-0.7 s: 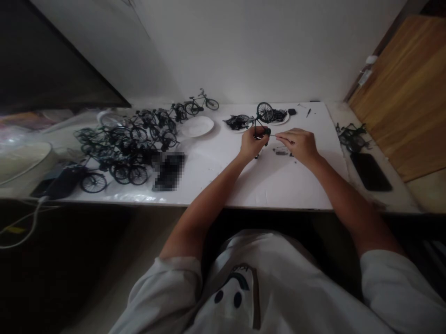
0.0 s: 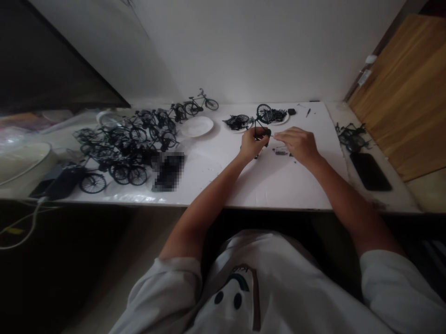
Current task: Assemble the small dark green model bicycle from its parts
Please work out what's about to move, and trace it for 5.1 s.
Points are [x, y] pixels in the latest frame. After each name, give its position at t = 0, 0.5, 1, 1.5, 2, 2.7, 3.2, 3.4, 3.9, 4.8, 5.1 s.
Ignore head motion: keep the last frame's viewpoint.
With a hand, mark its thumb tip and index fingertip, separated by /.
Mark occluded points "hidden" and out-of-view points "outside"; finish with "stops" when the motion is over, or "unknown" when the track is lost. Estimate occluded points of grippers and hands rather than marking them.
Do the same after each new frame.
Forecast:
right hand: [281, 137]/[271, 140] [281, 137]/[272, 140] [278, 140]/[272, 138] [277, 136]/[283, 143] [278, 136]/[282, 138] [278, 139]/[278, 142] [276, 128]/[279, 145] [275, 132]/[284, 146] [277, 136]/[279, 144] [278, 136]/[277, 140] [277, 135]/[276, 144]

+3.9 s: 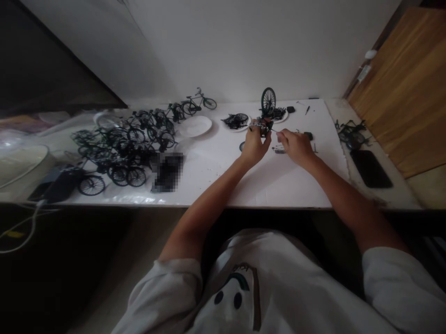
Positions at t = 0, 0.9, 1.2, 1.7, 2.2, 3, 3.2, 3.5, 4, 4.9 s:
dark green model bicycle being assembled: [263, 122] [261, 122] [262, 123] [263, 125] [260, 125] [252, 121] [250, 120] [250, 121] [254, 124] [257, 126]
small thin screwdriver: [281, 134] [280, 133] [280, 135] [285, 134] [292, 134] hidden hidden hidden hidden hidden
left hand: [269, 133]/[269, 123] [270, 132]/[268, 122] [270, 133]/[268, 124] [269, 134]/[269, 127] [266, 131]/[265, 127] [263, 123]/[260, 124] [260, 123]/[258, 124] [262, 124]/[259, 123] [264, 128]/[262, 127] [265, 131]/[264, 128]
right hand: [276, 134]/[278, 142] [277, 135]/[276, 138] [276, 134]/[274, 142] [276, 127]/[278, 142] [289, 136]/[288, 137] [277, 149]/[275, 146] [275, 153]/[270, 149] [276, 150]/[272, 145] [302, 144]/[307, 143] [300, 144]/[298, 141]

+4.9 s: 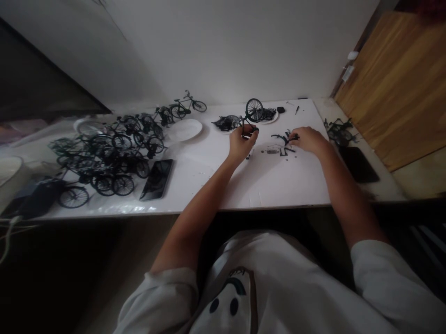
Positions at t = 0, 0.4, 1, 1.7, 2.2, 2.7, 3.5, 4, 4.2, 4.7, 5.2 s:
dark green model bicycle being assembled: [247, 127] [248, 127] [246, 126] [237, 122] [239, 123] [242, 127] [253, 132] [253, 131] [253, 131] [250, 131] [250, 130]
tiny black bicycle part: [247, 158] [247, 158] [247, 158] [247, 158] [247, 158] [253, 151] [265, 137] [267, 138] [267, 138] hidden hidden
left hand: [256, 131]/[255, 129] [256, 133]/[256, 129] [255, 131]/[254, 128] [245, 125]/[244, 122] [248, 129]/[247, 123] [253, 132]/[249, 128] [261, 136]/[260, 135] [265, 137]/[262, 135] [265, 137]/[263, 134] [264, 134]/[259, 132] [263, 134]/[258, 132]
right hand: [291, 143]/[290, 140] [280, 149]/[278, 147] [273, 151]/[273, 150] [269, 146]/[267, 143] [251, 164]/[246, 157] [255, 152]/[251, 153] [262, 137]/[265, 138] [260, 138]/[266, 139] [261, 138]/[266, 138] [277, 147]/[275, 145] [280, 146]/[281, 145]

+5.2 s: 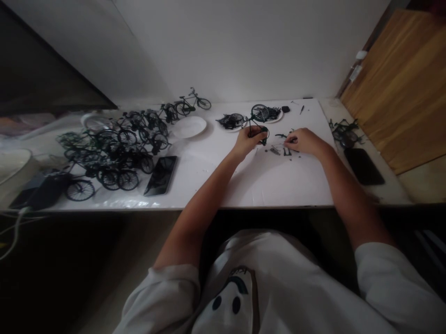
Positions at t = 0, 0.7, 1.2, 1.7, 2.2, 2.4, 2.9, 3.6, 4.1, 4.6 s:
left hand: [267, 133]/[263, 131] [264, 131]/[260, 131] [264, 132]/[260, 131] [265, 132]/[261, 131] [266, 133]/[262, 132] [265, 133]/[262, 132] [266, 133]/[262, 133] [267, 135]/[263, 131] [273, 140]/[271, 135] [274, 143]/[271, 137]
right hand: [284, 146]/[285, 145] [276, 153]/[273, 149] [277, 153]/[280, 149] [274, 148]/[272, 147] [278, 147]/[280, 146] [276, 146]/[277, 145] [274, 150]/[271, 149] [274, 142]/[274, 141] [272, 135]/[275, 137] [270, 138]/[275, 138]

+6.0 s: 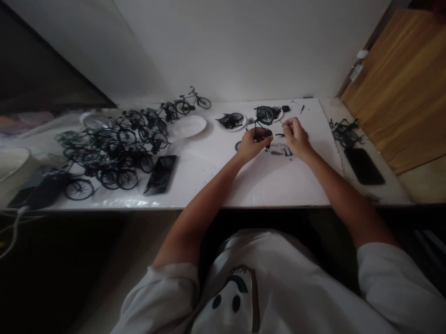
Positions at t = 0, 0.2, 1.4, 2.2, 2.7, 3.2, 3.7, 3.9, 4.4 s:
small thin screwdriver: [287, 129] [285, 128] [281, 135] stops
right hand: [280, 124]/[280, 127] [278, 127]/[278, 128] [273, 132]/[279, 138] [275, 137]/[274, 130] [276, 136]/[275, 133] [274, 135]/[278, 135] [274, 136]/[272, 135] [275, 137]/[273, 138] [274, 130]/[277, 147]

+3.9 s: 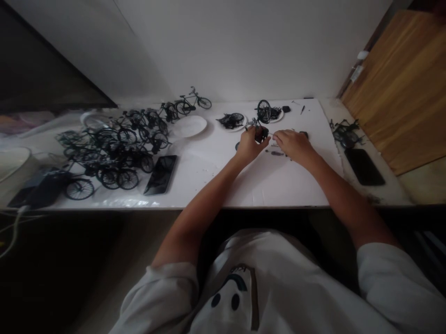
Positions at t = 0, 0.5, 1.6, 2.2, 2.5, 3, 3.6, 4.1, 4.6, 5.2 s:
right hand: [275, 137]/[273, 138] [274, 131]/[278, 148] [273, 126]/[276, 145] [271, 134]/[272, 139] [271, 134]/[273, 142] [270, 130]/[275, 146] [276, 131]/[275, 132] [272, 133]/[275, 136] [270, 135]/[275, 138] [266, 136]/[272, 139]

